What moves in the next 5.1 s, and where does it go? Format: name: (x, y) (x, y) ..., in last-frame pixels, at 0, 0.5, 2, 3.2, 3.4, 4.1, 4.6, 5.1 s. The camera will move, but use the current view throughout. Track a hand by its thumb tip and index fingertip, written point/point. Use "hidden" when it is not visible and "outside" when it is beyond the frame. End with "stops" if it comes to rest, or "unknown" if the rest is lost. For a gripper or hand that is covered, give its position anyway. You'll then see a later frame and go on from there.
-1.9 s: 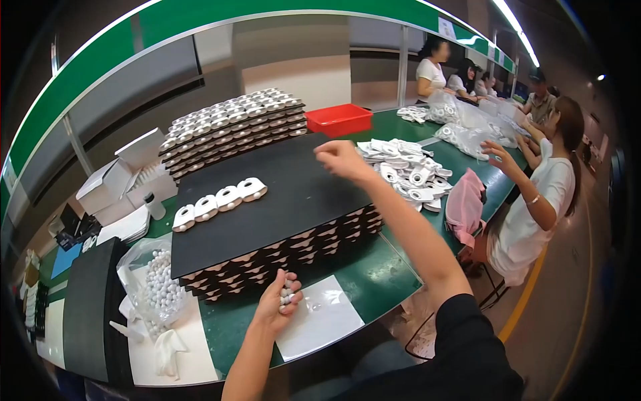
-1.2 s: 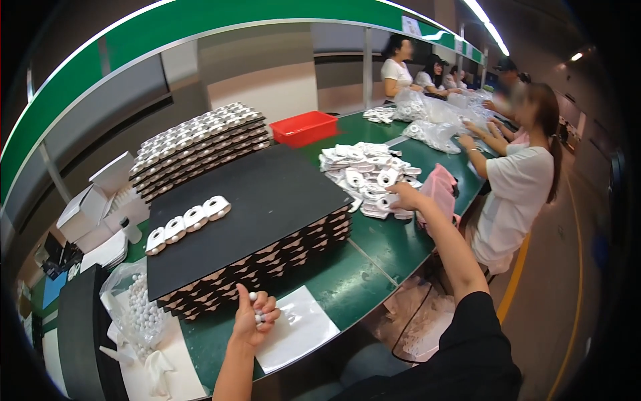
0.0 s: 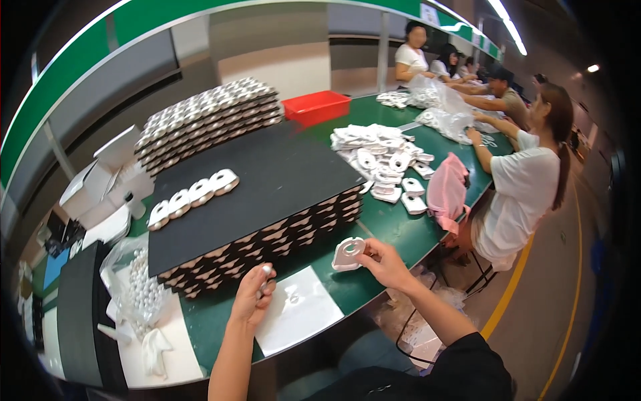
white plastic plate with round hole: (348, 254) (297, 285) (317, 287) (299, 261) (296, 261) (250, 155) (250, 170) (250, 170)
left hand: (263, 269)/(269, 267) (265, 268)/(268, 263) (282, 282)/(281, 270) (293, 286)/(279, 283) (294, 287)/(274, 287) (257, 265)/(260, 268) (256, 265)/(265, 263) (253, 261)/(267, 263)
right hand: (359, 258)/(357, 253) (311, 285)/(307, 279) (323, 286)/(328, 282) (309, 266)/(302, 257) (306, 268)/(299, 260) (263, 149)/(264, 142) (275, 152)/(274, 151) (394, 200)/(391, 188)

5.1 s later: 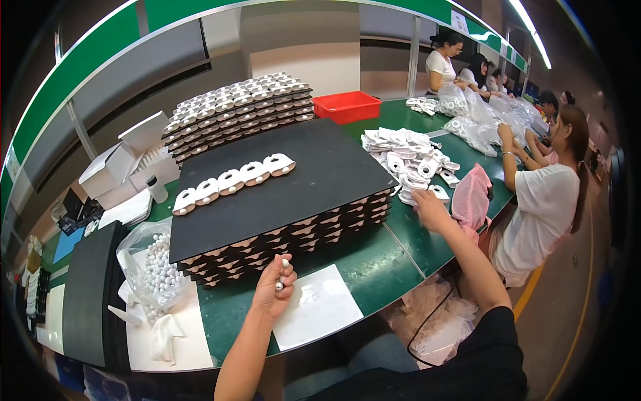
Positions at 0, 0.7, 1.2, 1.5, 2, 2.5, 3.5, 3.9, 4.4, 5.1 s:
white plastic plate with round hole: (411, 196) (411, 222) (323, 276) (316, 287) (317, 290) (338, 268) (335, 251) (331, 252) (329, 254) (310, 260)
handful of small white balls: (281, 276) (287, 276) (283, 273) (283, 275) (284, 275) (288, 279) (290, 278) (293, 283) (288, 278) (287, 278)
left hand: (275, 256)/(288, 259) (291, 263)/(295, 258) (290, 265)/(291, 256) (290, 264)/(292, 256) (290, 264)/(292, 257) (298, 269)/(300, 266) (305, 276)/(304, 264) (301, 267)/(308, 262) (307, 273)/(307, 265) (305, 271)/(298, 280)
right hand: (416, 206)/(414, 194) (418, 233)/(418, 225) (337, 278)/(333, 271) (330, 286)/(326, 279) (333, 286)/(331, 281) (343, 270)/(340, 266) (339, 258)/(336, 251) (335, 256)/(330, 250) (333, 259)/(327, 251) (323, 258)/(318, 250)

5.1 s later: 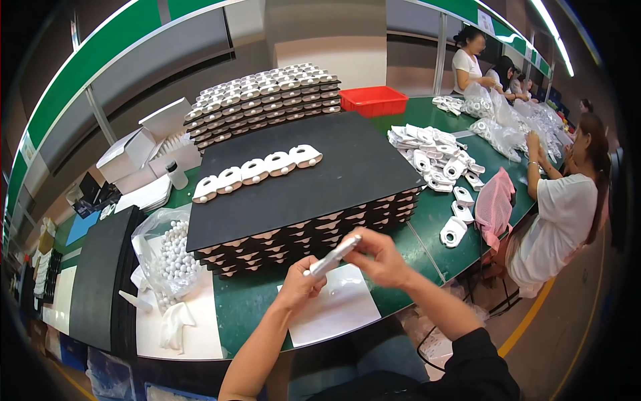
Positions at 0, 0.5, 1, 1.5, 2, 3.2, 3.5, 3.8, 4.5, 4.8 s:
white plastic plate with round hole: (335, 257) (335, 137) (329, 150) stops
white plastic plate with round hole: (453, 232) (453, 232) (453, 232) (451, 234) (385, 256) (335, 287) (365, 267) (369, 279) (364, 259) (359, 261)
left hand: (327, 267)/(319, 275) (301, 259)/(309, 258) (302, 252)/(311, 261) (305, 252)/(315, 252) (315, 260)/(319, 253) (314, 258)/(318, 255) (322, 266)/(322, 260) (328, 272)/(330, 262) (332, 275)/(333, 268) (333, 278)/(332, 273)
right hand: (347, 254)/(343, 246) (343, 132)/(345, 127) (366, 134)/(365, 134) (460, 229)/(445, 222) (402, 258)/(399, 254) (350, 287)/(346, 282) (366, 271)/(365, 266) (368, 279)/(373, 275) (364, 266)/(364, 257) (361, 265)/(358, 257)

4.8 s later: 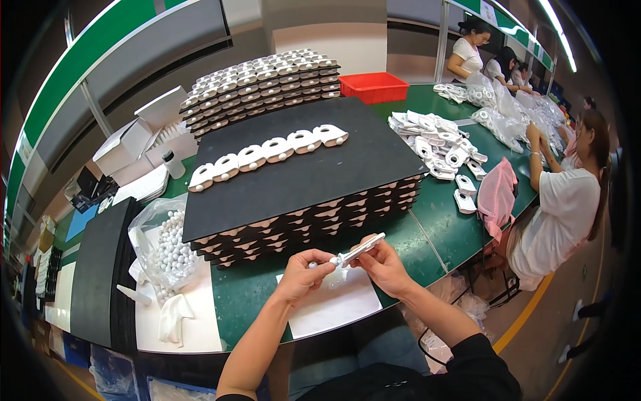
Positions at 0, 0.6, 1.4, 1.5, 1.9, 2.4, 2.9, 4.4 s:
white plastic plate with round hole: (362, 250) (341, 255) (356, 127) stops
white plastic plate with round hole: (465, 202) (465, 202) (465, 202) (465, 200) (464, 196) (429, 218) (429, 220) (503, 227)
white plastic plate with round hole: (466, 184) (466, 184) (466, 184) (466, 184) (468, 182) (459, 197) stops
handful of small white balls: (314, 265) (308, 267) (305, 269) (303, 271) (300, 264) (300, 264) hidden (299, 263)
left hand: (334, 267)/(333, 261) (338, 277)/(322, 269) (309, 241)/(318, 244) (303, 238)/(314, 246) (293, 236)/(308, 247) (303, 243)/(308, 244) unknown
right hand: (363, 254)/(360, 245) (354, 255)/(350, 243) (363, 119)/(363, 121) (373, 116)/(371, 117) (456, 198)/(460, 194) (429, 230)/(435, 225) (428, 230)/(433, 213) outside

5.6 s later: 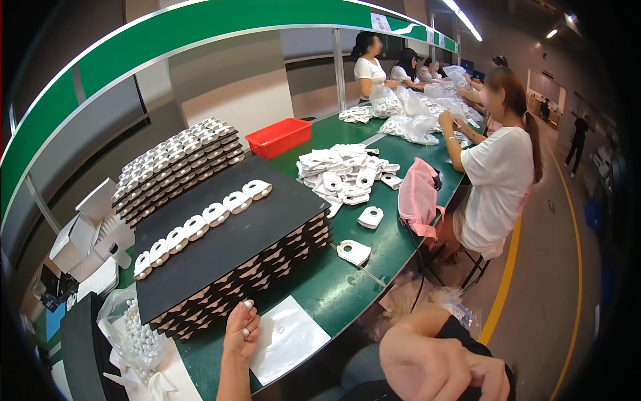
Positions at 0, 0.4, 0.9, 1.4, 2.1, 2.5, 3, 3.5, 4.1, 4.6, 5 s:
white plastic plate with round hole: (353, 252) (345, 255) (345, 251) (342, 257) (336, 262) (337, 260) (336, 266) (332, 266) (276, 321) (277, 319) (284, 311)
left hand: (238, 305)/(248, 306) (243, 306)/(248, 302) (249, 310)/(248, 303) (243, 307)/(248, 307) (250, 310)/(249, 302) (246, 308)/(248, 307) (249, 310)/(247, 299) stops
right hand: outside (342, 264)/(342, 252) (349, 264)/(354, 248) (352, 258)/(352, 246) (347, 262)/(348, 259) (346, 262)/(347, 259) (346, 266)/(345, 259) (343, 270)/(342, 266) (293, 318)/(289, 313) stops

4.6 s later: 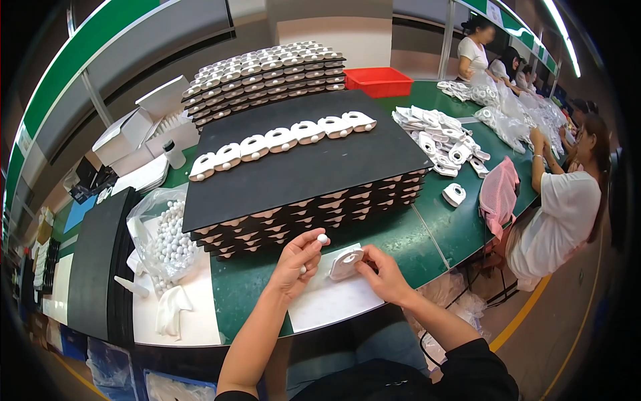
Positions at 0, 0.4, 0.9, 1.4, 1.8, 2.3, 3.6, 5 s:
white plastic plate with round hole: (346, 265) (356, 259) (377, 260) (370, 262) (365, 237) (362, 241) (361, 260) (384, 118)
handful of small white balls: (309, 258) (310, 257) (316, 262) (321, 259) (321, 259) (323, 259) hidden (294, 261)
left hand: (320, 243)/(323, 233) (320, 240)/(324, 234) (328, 251)/(329, 243) (333, 257)/(333, 243) (340, 262)/(337, 248) (340, 263)/(337, 252) (347, 292)/(340, 263) (303, 241)/(307, 235)
right hand: (357, 266)/(356, 260) (360, 264)/(356, 257) (373, 264)/(380, 257) (373, 257)/(377, 252) (367, 241)/(360, 232) (364, 245)/(360, 236) (361, 264)/(353, 256) (385, 104)/(379, 88)

